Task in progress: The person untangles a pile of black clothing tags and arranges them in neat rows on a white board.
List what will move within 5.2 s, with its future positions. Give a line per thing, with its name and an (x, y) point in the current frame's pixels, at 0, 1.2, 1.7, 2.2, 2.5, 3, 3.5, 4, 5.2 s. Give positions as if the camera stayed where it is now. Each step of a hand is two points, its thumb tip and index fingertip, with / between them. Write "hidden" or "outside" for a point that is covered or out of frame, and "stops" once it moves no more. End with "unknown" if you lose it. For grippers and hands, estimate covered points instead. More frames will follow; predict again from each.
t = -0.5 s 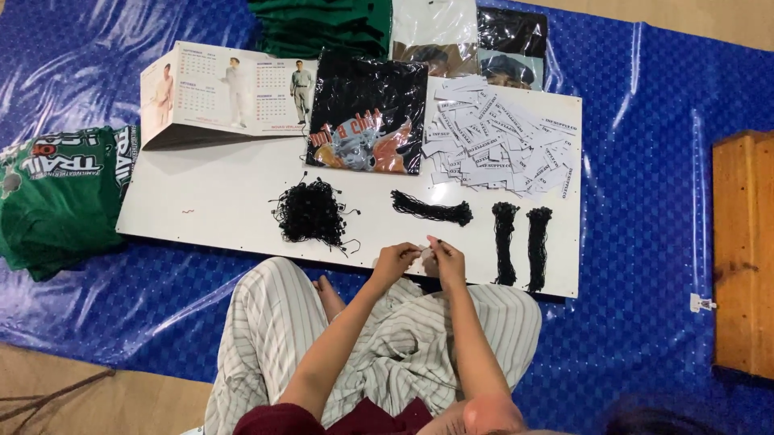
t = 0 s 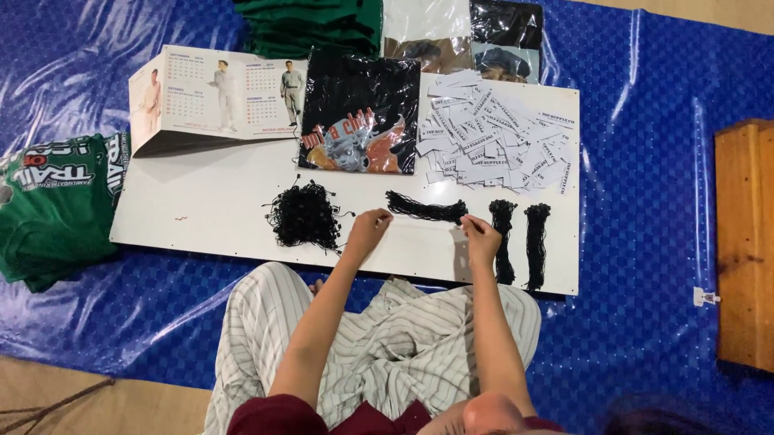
black tag string: hidden hidden hidden (409, 239) (418, 231) (428, 211) hidden hidden hidden
black tag string: hidden hidden hidden hidden hidden hidden hidden (342, 209) (425, 235)
left hand: (389, 222)/(391, 217) (350, 192)/(348, 186) (340, 197)/(335, 197) (414, 242)/(411, 237) (402, 233)/(400, 230) (391, 205)/(390, 203) (357, 209)/(361, 201) (368, 221)/(367, 217) (420, 240)/(419, 238)
right hand: (462, 219)/(466, 217) (469, 216)/(478, 216) (475, 218)/(479, 217) (411, 243)/(411, 234) (435, 233)/(435, 230) (465, 214)/(468, 212) (466, 215)/(472, 212) (462, 217)/(464, 213) (435, 228)/(436, 228)

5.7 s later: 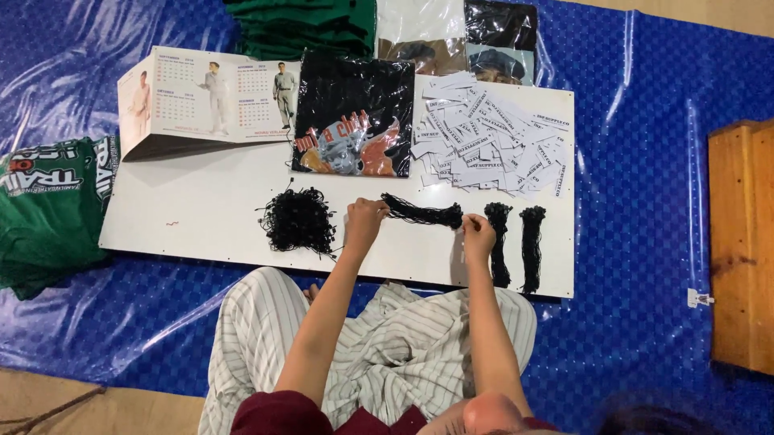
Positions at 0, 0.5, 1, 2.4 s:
left hand: (388, 212)/(386, 210) (386, 208)/(386, 205) (326, 214)/(326, 214) (417, 233)/(416, 231)
right hand: (464, 218)/(465, 218) (462, 216)/(468, 215) (463, 217)/(470, 217) (423, 227)/(426, 223)

